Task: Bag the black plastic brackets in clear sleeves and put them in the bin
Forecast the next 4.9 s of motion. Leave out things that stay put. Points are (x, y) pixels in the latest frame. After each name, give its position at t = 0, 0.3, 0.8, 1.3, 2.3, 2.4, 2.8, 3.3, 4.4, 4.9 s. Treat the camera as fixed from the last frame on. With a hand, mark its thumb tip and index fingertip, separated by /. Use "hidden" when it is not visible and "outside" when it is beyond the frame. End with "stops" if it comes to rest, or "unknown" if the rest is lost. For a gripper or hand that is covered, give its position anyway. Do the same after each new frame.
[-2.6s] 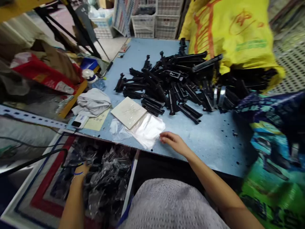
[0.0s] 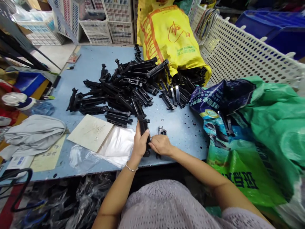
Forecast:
black plastic bracket pair: (144, 132) (155, 143) (167, 143) stops
black plastic bracket pair: (167, 100) (167, 97) (149, 133) (140, 131) (157, 140) stops
black plastic bracket pair: (175, 95) (175, 95) (175, 95) (175, 95) (150, 136) (145, 138) (137, 137) (144, 143) (147, 144) (147, 144)
black plastic bracket pair: hidden hidden hidden hidden (137, 108) (137, 108) (137, 108) (138, 109) (133, 141) (147, 142)
right hand: (148, 145)/(152, 146) (166, 100)/(168, 101) (154, 126)/(154, 125) (148, 141)/(151, 148) (153, 121)/(154, 121) (149, 118)/(150, 125) (146, 146)/(147, 152) (141, 112)/(144, 111) (150, 146)/(152, 151) (153, 154)/(152, 142)

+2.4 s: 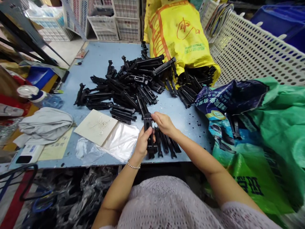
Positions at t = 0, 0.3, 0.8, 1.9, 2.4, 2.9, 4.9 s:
black plastic bracket pair: (149, 135) (141, 134) (147, 140) (150, 142) (150, 142) (150, 142) (147, 147)
black plastic bracket pair: (142, 105) (142, 105) (142, 107) (137, 137) (151, 139) (140, 139) hidden
left hand: (151, 128)/(152, 128) (142, 130)/(146, 128) (148, 140)/(141, 132) (140, 138)/(133, 128) (145, 135)/(147, 126) (131, 154)/(130, 145) (58, 203)/(52, 211)
right hand: (154, 116)/(154, 123) (149, 143)/(150, 150) (145, 110)/(148, 109) (153, 144)/(155, 149) (156, 152)/(155, 140) (148, 149)/(144, 144) (149, 136)/(142, 136)

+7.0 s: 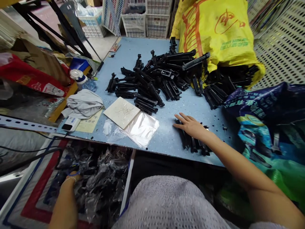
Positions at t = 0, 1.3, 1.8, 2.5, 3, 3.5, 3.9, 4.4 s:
black plastic bracket pair: (194, 142) (194, 142) (194, 142) (194, 142) (182, 136) (153, 119) (149, 122) (149, 120)
black plastic bracket pair: (183, 134) (150, 119) (148, 126) hidden hidden hidden hidden hidden
right hand: (186, 126)/(175, 125) (150, 123)/(148, 125) (150, 135)/(152, 123) (178, 135)/(174, 132) (188, 138)/(188, 134) (156, 124)/(153, 124) (153, 128)/(151, 126) (151, 127)/(148, 125)

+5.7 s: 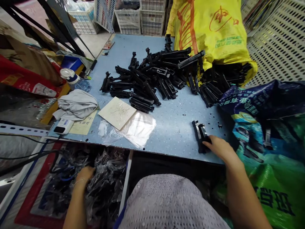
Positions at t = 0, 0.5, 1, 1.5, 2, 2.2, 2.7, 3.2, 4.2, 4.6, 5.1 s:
black plastic bracket pair: (201, 136) (167, 124) (147, 120) (151, 128) hidden hidden hidden hidden hidden hidden hidden
black plastic bracket pair: hidden (140, 105) (140, 105) (140, 105) (140, 105) (140, 105) (147, 107) (177, 123) (195, 124) stops
black plastic bracket pair: hidden hidden hidden hidden hidden hidden hidden hidden (153, 97) (158, 98) (164, 119)
clear plastic sleeve: (140, 128) (144, 129) (140, 130) (142, 128) (122, 154) hidden hidden hidden hidden hidden hidden
right hand: (204, 140)/(208, 138) (168, 129)/(165, 127) (148, 125)/(146, 125) (153, 134)/(150, 130) (140, 148)/(135, 145) (145, 127)/(142, 124) (151, 111)/(150, 113) (179, 119)/(177, 124) (164, 101)/(160, 100) (157, 103)/(159, 100) (169, 111)/(169, 113)

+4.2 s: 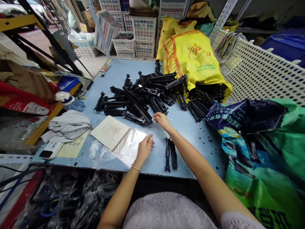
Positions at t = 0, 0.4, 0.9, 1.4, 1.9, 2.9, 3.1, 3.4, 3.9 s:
black plastic bracket pair: (145, 114) (150, 116) (153, 141) (152, 137) (171, 149) stops
black plastic bracket pair: hidden hidden hidden (158, 106) (156, 103) (151, 139) (160, 148) (174, 149) (174, 149)
black plastic bracket pair: hidden hidden hidden hidden hidden (162, 104) (161, 101) (156, 119) (149, 135)
left hand: (153, 137)/(154, 135) (149, 127)/(147, 126) (157, 136)/(152, 126) (155, 138)/(144, 127) (162, 141)/(157, 132) (149, 131)/(150, 131) (157, 142)/(154, 133) (151, 126)/(149, 121) (151, 128)/(153, 128)
right hand: (156, 118)/(152, 117) (149, 121)/(152, 117) (159, 130)/(160, 131) (159, 148)/(164, 159) (154, 110)/(157, 111) (157, 136)/(159, 140) (162, 108)/(165, 103) (160, 128)/(161, 121) (154, 135)/(156, 141)

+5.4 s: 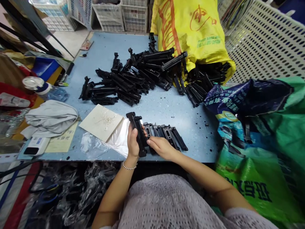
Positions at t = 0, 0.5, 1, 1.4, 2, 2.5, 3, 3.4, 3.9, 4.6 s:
black plastic bracket pair: (151, 132) (151, 132) (151, 132) (151, 132) (151, 132) (162, 141) (148, 129) (138, 131) (119, 147) hidden
black plastic bracket pair: (137, 132) (151, 138) (149, 130) (133, 128) (113, 147) hidden hidden hidden hidden hidden
clear plastic sleeve: hidden (128, 137) (132, 136) (128, 140) (114, 146) hidden hidden hidden hidden hidden
clear plastic sleeve: hidden hidden hidden hidden hidden (127, 140) (129, 140) (129, 140) (118, 148) hidden
left hand: (135, 128)/(139, 125) (148, 132)/(154, 130) (132, 140)/(132, 142) (119, 141)/(125, 137) (128, 168)/(132, 151) (83, 191)/(80, 199) (132, 139)/(131, 141) (122, 141)/(127, 133) (128, 173)/(136, 158) (119, 156)/(120, 158)
right hand: (149, 142)/(152, 147) (171, 141)/(169, 131) (157, 142)/(153, 136) (140, 137)/(137, 135) (126, 162)/(124, 157) (169, 138)/(160, 134) (155, 127)/(150, 124) (139, 140)/(138, 142) (132, 160)/(131, 159) (161, 143)/(160, 137)

